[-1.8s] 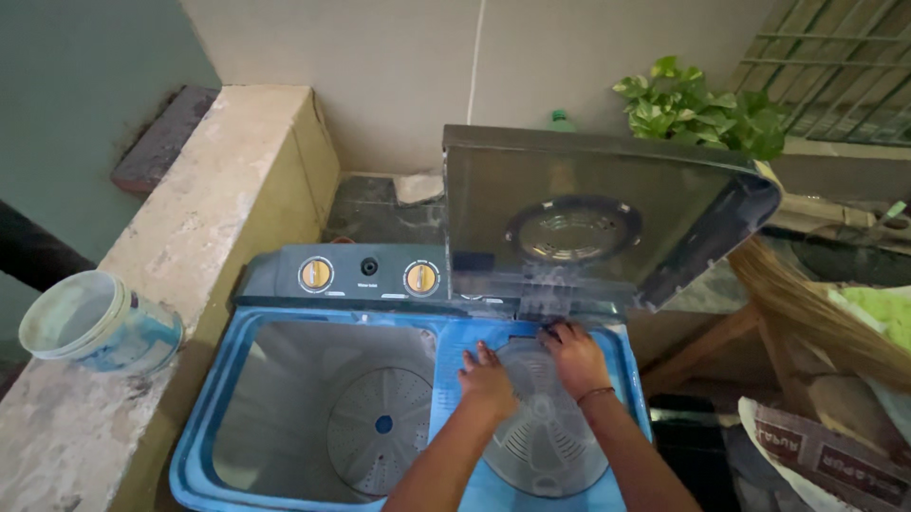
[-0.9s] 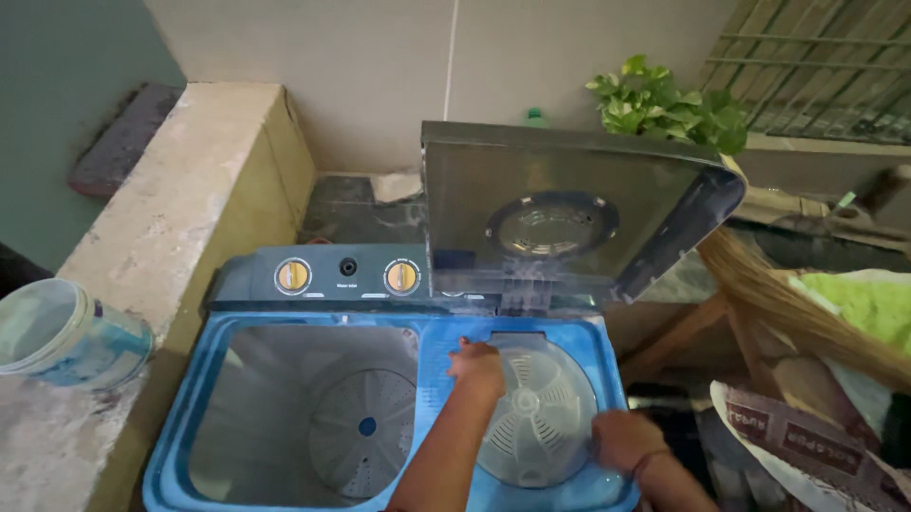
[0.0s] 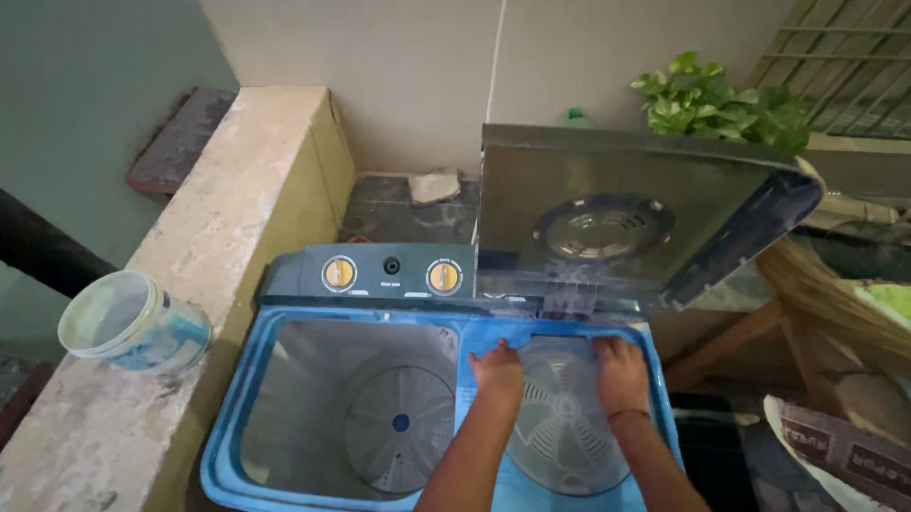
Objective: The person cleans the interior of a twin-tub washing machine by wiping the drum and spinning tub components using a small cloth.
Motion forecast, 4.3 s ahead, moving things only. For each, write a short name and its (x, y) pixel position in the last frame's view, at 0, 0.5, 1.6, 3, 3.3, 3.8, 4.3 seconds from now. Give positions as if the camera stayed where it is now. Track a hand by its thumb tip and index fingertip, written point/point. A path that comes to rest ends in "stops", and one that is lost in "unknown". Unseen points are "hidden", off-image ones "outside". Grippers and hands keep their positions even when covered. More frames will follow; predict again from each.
small dark scrubbing pad: (567, 375) (545, 413) (520, 371) hidden hidden (500, 318) (415, 309)
left hand: (507, 364)/(504, 345) (510, 363)/(513, 360) (506, 357)/(506, 352) (490, 368)/(488, 349) (492, 387)/(494, 372) (494, 375)/(493, 355) (491, 379)/(494, 379)
right hand: (598, 360)/(591, 345) (553, 429)/(538, 409) (533, 383)/(519, 370) (522, 339)/(520, 330) (450, 330)/(442, 322) (508, 339)/(503, 329) (428, 334)/(423, 325)

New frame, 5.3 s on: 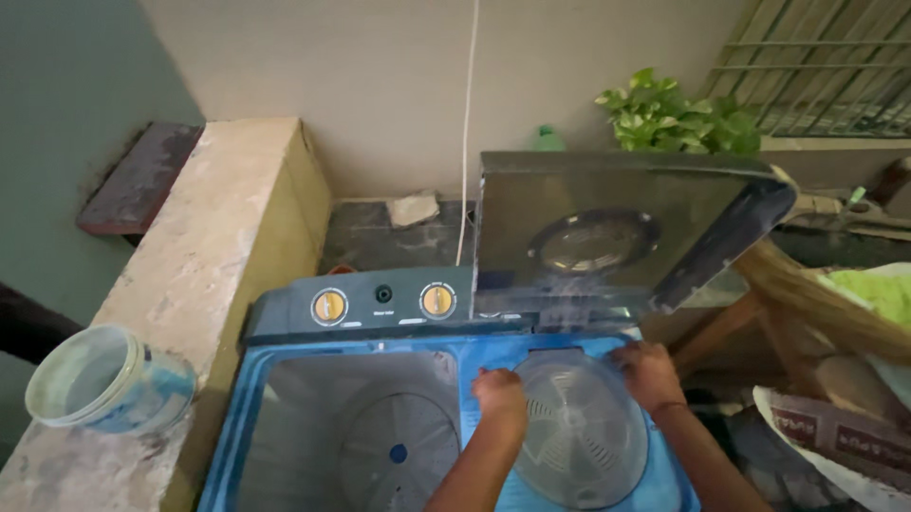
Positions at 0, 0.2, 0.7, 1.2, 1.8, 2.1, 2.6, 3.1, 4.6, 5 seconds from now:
small dark scrubbing pad: (615, 360) (626, 352) (651, 334) (590, 337) (627, 322) (592, 328) (596, 332) (604, 332) (646, 401) (649, 414)
left hand: (509, 388)/(506, 384) (516, 378)/(512, 354) (518, 361)/(517, 339) (515, 357)/(511, 343) (517, 354)/(510, 339) (515, 357)/(511, 341) (517, 356)/(512, 343) (518, 365)/(517, 350) (516, 358)/(517, 336) (514, 357)/(515, 335)
right hand: (629, 364)/(613, 356) (643, 341)/(648, 332) (652, 344)/(651, 329) (601, 355)/(589, 340) (623, 336)/(618, 325) (594, 341)/(590, 329) (590, 333)/(603, 327) (607, 333)/(618, 333) (662, 410)/(643, 400) (663, 428)/(647, 418)

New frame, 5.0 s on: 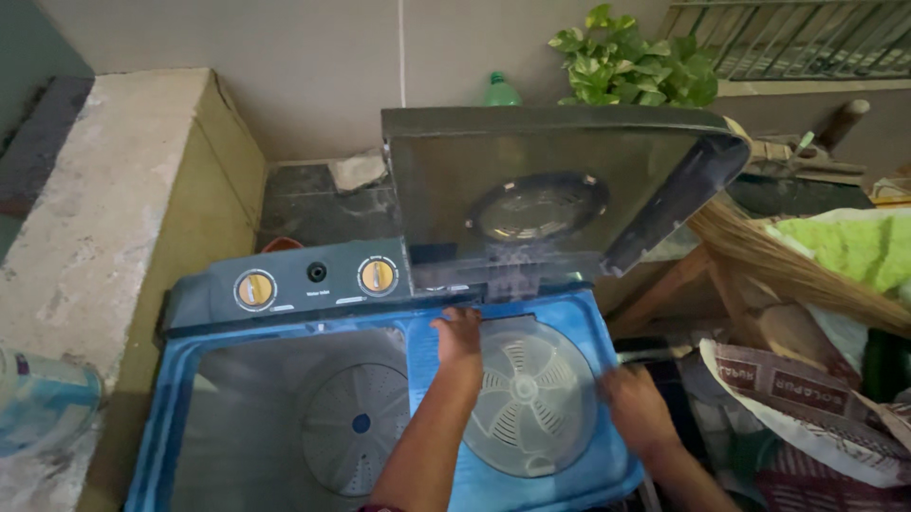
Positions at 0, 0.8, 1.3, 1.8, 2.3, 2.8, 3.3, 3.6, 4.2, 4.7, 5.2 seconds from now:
small dark scrubbing pad: (604, 384) (587, 474) (582, 472) (570, 479) (602, 484) outside outside outside outside outside (406, 471)
left hand: (469, 333)/(470, 310) (470, 329)/(473, 311) (467, 332)/(466, 310) (470, 326)/(469, 306) (435, 389)/(437, 354) outside outside outside outside outside outside
right hand: (617, 397)/(602, 388) (603, 491)/(585, 480) (599, 497)/(586, 493) (592, 494)/(574, 493) (621, 485)/(598, 489) outside outside outside outside outside (425, 475)/(391, 464)

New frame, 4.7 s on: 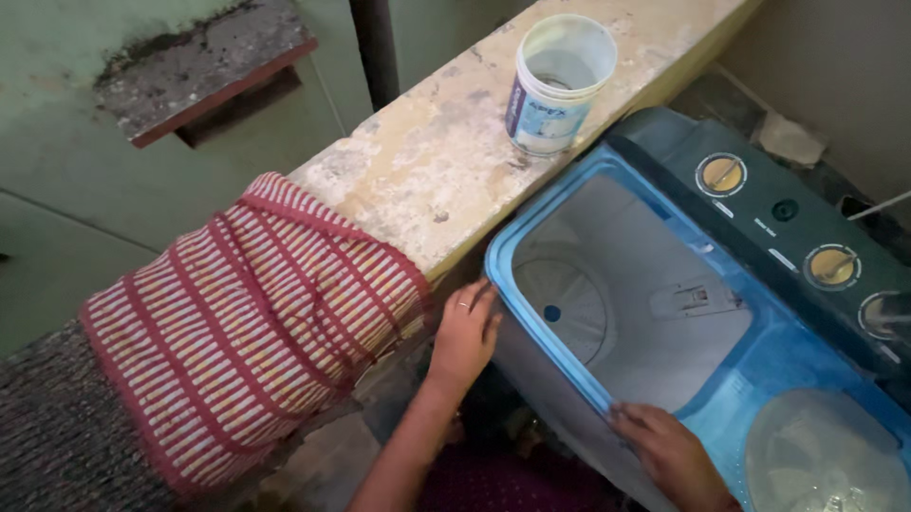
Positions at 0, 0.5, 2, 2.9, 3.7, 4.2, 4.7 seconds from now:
small dark scrubbing pad: (618, 420) (685, 432) (521, 241) (567, 200) (677, 172) (667, 148) (701, 219)
left hand: (497, 317)/(492, 287) (561, 411)/(581, 378) (536, 324)/(484, 283) (546, 347)/(502, 263) (568, 287)/(544, 229) (569, 290)/(552, 234) (561, 284)/(542, 231)
right hand: (636, 443)/(613, 418) (697, 453)/(680, 415) (532, 246)/(520, 231) (576, 208)/(567, 196) (677, 182)/(668, 172) (666, 160)/(664, 152) (707, 233)/(696, 216)

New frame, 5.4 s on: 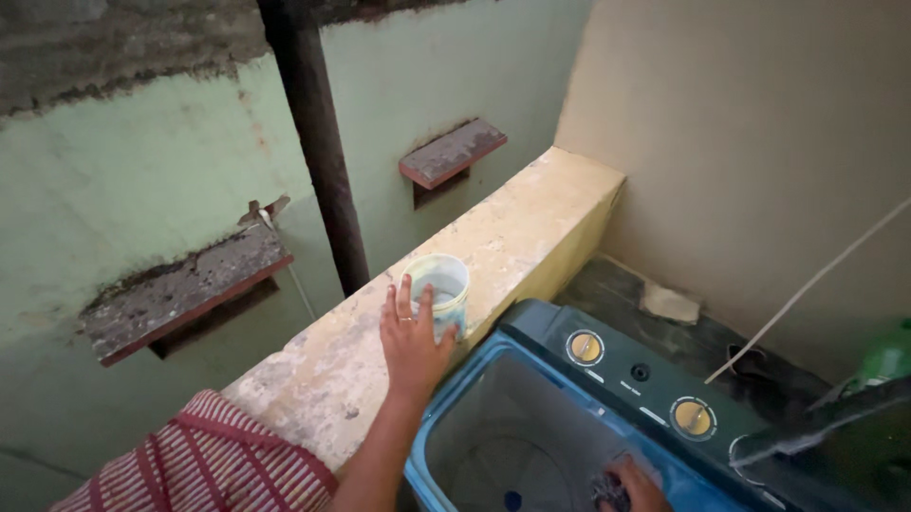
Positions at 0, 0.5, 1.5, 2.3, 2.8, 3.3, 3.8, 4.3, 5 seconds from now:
small dark scrubbing pad: (609, 488) outside outside (485, 497) (423, 421) (485, 358) (480, 373) (492, 347) (508, 349)
left hand: (450, 327)/(429, 289) (445, 344)/(442, 312) (428, 433)/(430, 403) (416, 452)/(412, 436) (449, 495)/(417, 443) (449, 504)/(420, 444) (443, 494)/(418, 451) (431, 470)/(426, 462) (422, 456)/(417, 452)
right hand: (600, 493)/(602, 453) outside/(634, 482) outside (493, 495)/(476, 483) (446, 437)/(428, 420) (487, 374)/(486, 355) (490, 376)/(483, 369) (496, 358)/(491, 342) (518, 359)/(507, 340)

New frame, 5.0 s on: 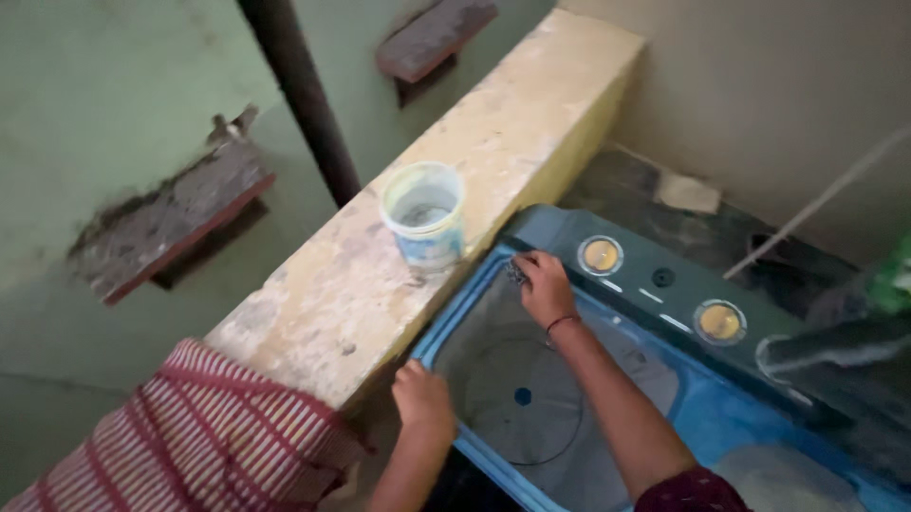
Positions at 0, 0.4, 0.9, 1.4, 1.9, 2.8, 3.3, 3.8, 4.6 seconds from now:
small dark scrubbing pad: (517, 270) (646, 268) (636, 246) (623, 243) (632, 269) outside (653, 449) (678, 443) outside
left hand: (433, 384)/(428, 380) (447, 436)/(424, 384) (445, 438)/(421, 388) (439, 434)/(416, 394) (439, 433)/(414, 390) (431, 415)/(415, 377) (431, 388)/(417, 368) (436, 393)/(419, 378) (405, 229)/(406, 259)
right hand: (528, 280)/(515, 261) (652, 285)/(645, 265) (625, 262)/(630, 246) (604, 263)/(614, 241) (623, 288)/(634, 269) outside (661, 465)/(646, 445) (677, 462)/(664, 446) outside/(661, 484)

